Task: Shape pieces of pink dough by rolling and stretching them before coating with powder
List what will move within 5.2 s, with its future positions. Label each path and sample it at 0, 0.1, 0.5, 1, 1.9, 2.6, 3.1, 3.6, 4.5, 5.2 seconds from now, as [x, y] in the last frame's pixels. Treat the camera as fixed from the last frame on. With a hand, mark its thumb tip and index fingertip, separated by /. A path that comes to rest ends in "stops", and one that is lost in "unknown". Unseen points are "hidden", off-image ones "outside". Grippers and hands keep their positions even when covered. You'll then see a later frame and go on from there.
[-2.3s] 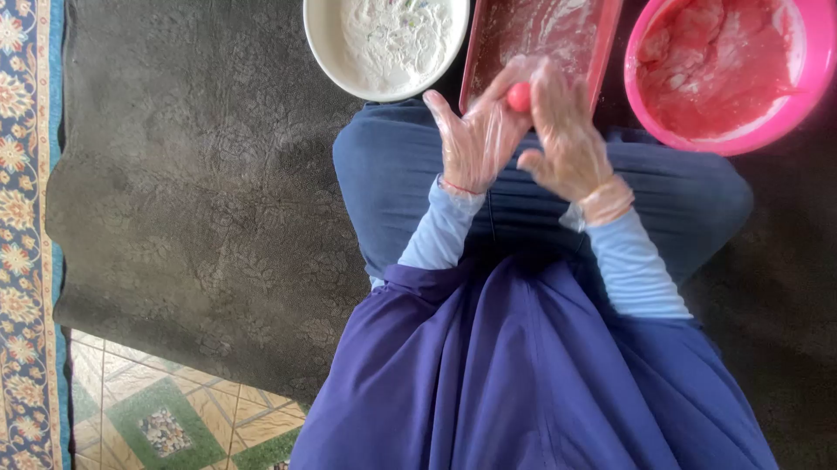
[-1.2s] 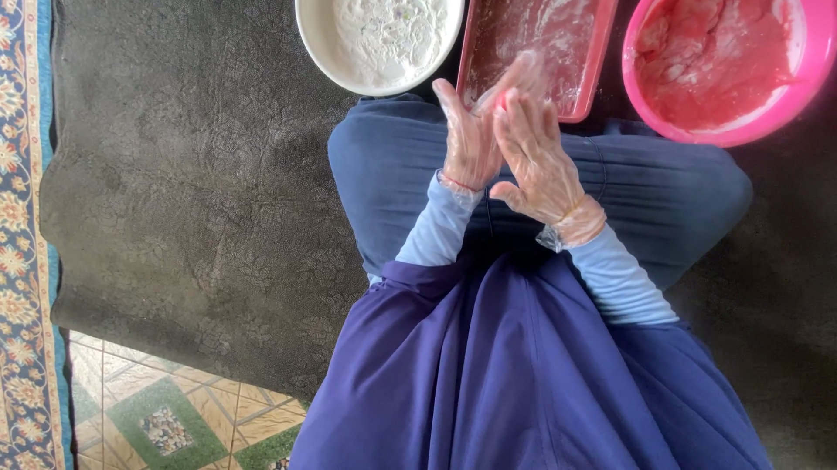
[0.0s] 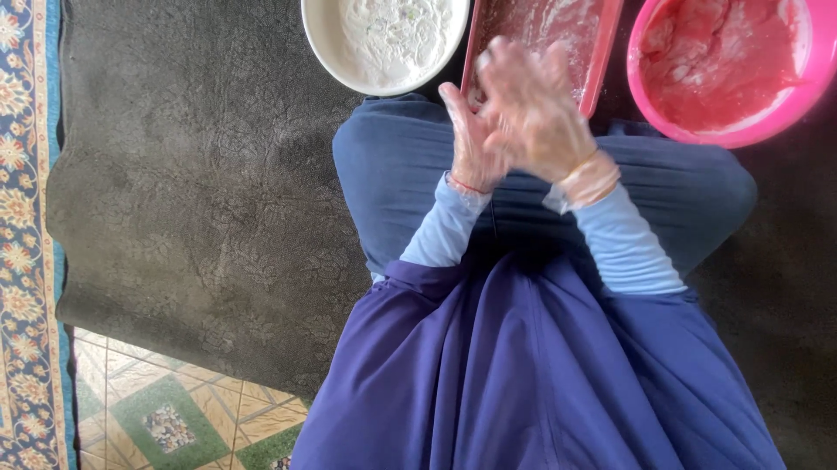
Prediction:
round pink dough ball: [517, 93] [517, 92] [503, 106] [509, 91] [505, 90] [502, 104] [500, 113] [498, 89] [501, 86] [501, 108]
left hand: [467, 84]/[523, 56] [434, 87]/[532, 54] [432, 86]/[518, 49] [431, 89]/[526, 54] [433, 85]/[526, 44] [448, 100]/[509, 59] [430, 88]/[504, 51] [438, 92]/[506, 50] [432, 90]/[503, 50] [429, 88]/[497, 48]
right hand: [487, 150]/[489, 65] [510, 128]/[517, 46] [486, 206]/[495, 125] [504, 125]/[516, 40] [498, 131]/[515, 46] [477, 178]/[484, 87] [488, 201]/[501, 121] [497, 144]/[513, 63] [496, 136]/[517, 53] [499, 124]/[510, 86]

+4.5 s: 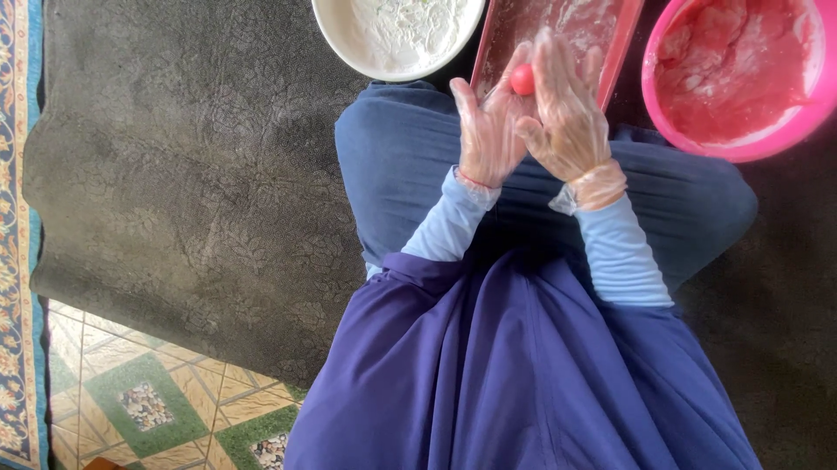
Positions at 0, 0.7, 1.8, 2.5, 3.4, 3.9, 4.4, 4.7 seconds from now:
round pink dough ball: [523, 80] [521, 102] [446, 10] [434, 14] [433, 18] hidden hidden hidden
left hand: [451, 78]/[526, 41] [446, 76]/[520, 38] [345, 11]/outside [357, 15]/outside [357, 7]/outside [415, 34]/[397, 15] [423, 18]/[419, 19] [418, 4]/outside
right hand: [515, 132]/[543, 45] [519, 119]/[535, 80] [449, 14]/[445, 1] [426, 47]/[460, 33] [435, 18]/[448, 11] unknown

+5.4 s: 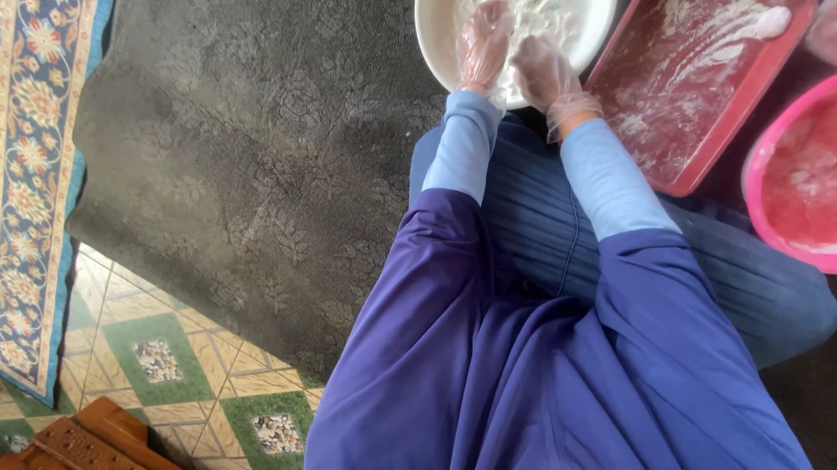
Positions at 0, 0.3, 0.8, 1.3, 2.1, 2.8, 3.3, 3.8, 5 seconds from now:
left hand: [506, 18]/[509, 14] [507, 25]/[507, 13] [509, 26]/[507, 14] [510, 31]/[503, 15] [512, 28]/[503, 9] [511, 22]/[506, 10] [511, 22]/[507, 11] [513, 21]/[508, 10] [534, 24]/[523, 6]
right hand: [523, 65]/[518, 65] [544, 48]/[550, 56] [545, 81]/[539, 79] [547, 39]/[554, 45] [534, 47]/[539, 46] [541, 59]/[549, 66] [537, 62]/[546, 68] [536, 51]/[543, 57] [781, 33]/[819, 26]

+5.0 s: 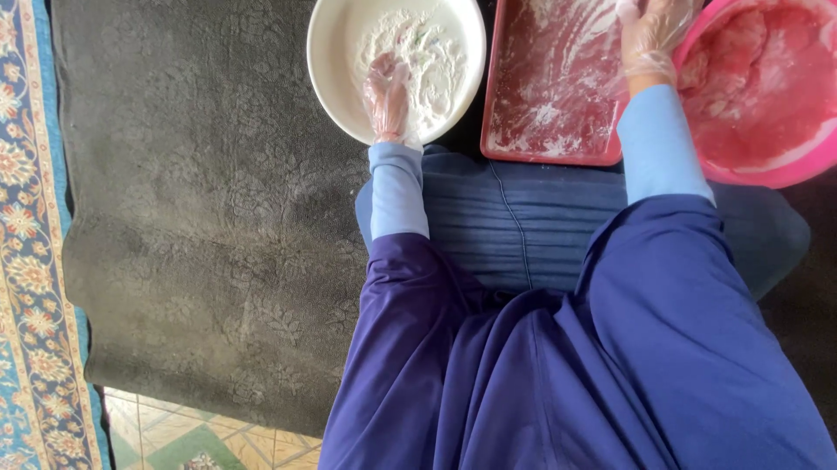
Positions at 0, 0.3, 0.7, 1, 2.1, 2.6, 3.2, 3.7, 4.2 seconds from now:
left hand: [403, 67]/[392, 53] [406, 68]/[394, 53] [413, 67]/[403, 56] [437, 69]/[429, 57] [525, 113]/[511, 95] [634, 115]/[632, 80] [718, 77]/[710, 71] [677, 85]/[696, 69] [688, 82]/[701, 56]

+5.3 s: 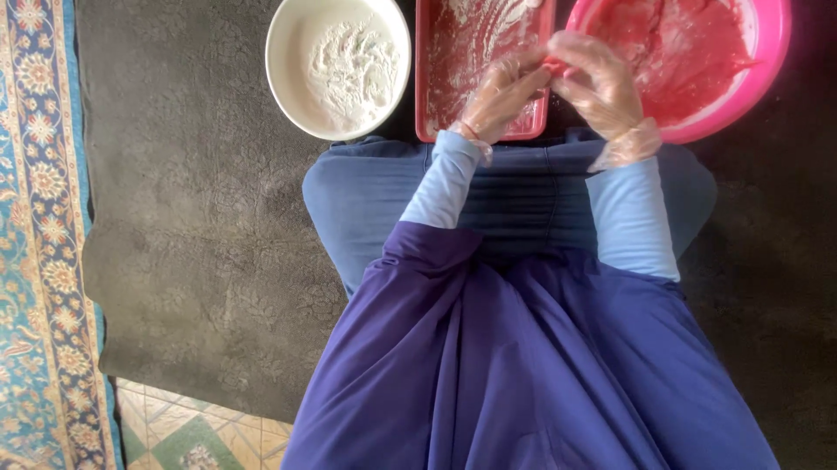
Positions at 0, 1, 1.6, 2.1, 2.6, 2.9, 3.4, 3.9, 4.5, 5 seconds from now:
stretchy piece of pink dough: [555, 64] [526, 71] [471, 71] [471, 93] [475, 95] [491, 81] [492, 83] [482, 69] [478, 94] [486, 89]
left hand: [553, 71]/[563, 51] [515, 77]/[519, 76] [460, 78]/[472, 61] [474, 101]/[481, 86] [474, 98]/[479, 94] [473, 87]/[477, 85] [460, 85]/[463, 81] [472, 80]/[484, 66] [480, 100]/[489, 87] [462, 91]/[465, 86]
right hand: [553, 80]/[555, 44] [551, 59]/[548, 46] [601, 73]/[607, 24] [469, 116]/[470, 73] [473, 103]/[482, 90] [501, 84]/[510, 72] [516, 78]/[520, 64] [497, 101]/[482, 63] [478, 101]/[478, 81] [507, 87]/[508, 70]

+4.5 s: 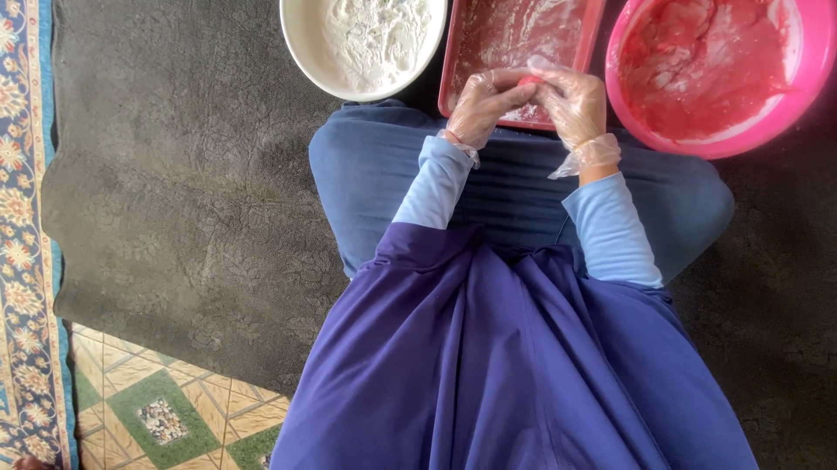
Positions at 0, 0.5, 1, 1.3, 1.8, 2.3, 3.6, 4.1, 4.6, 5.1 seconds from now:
stretchy piece of pink dough: [530, 81] [536, 76] [535, 72] [536, 62] [524, 71] [529, 73] [519, 63] [525, 80] [533, 76] [540, 68]
left hand: [534, 88]/[544, 75] [512, 74]/[513, 70] [499, 69]/[500, 65] [528, 78]/[531, 58] [515, 75]/[519, 60] [518, 76]/[519, 70] [511, 70]/[516, 58] [528, 83]/[530, 77] [511, 76]/[509, 75] [518, 78]/[519, 65]
right hand: [527, 88]/[531, 66] [557, 78]/[563, 60] [570, 71]/[575, 53] [545, 70]/[545, 49] [540, 71]/[548, 41] [538, 75]/[545, 62] [541, 70]/[549, 37] [518, 90]/[527, 64] [554, 73]/[560, 61] [557, 70]/[559, 49]

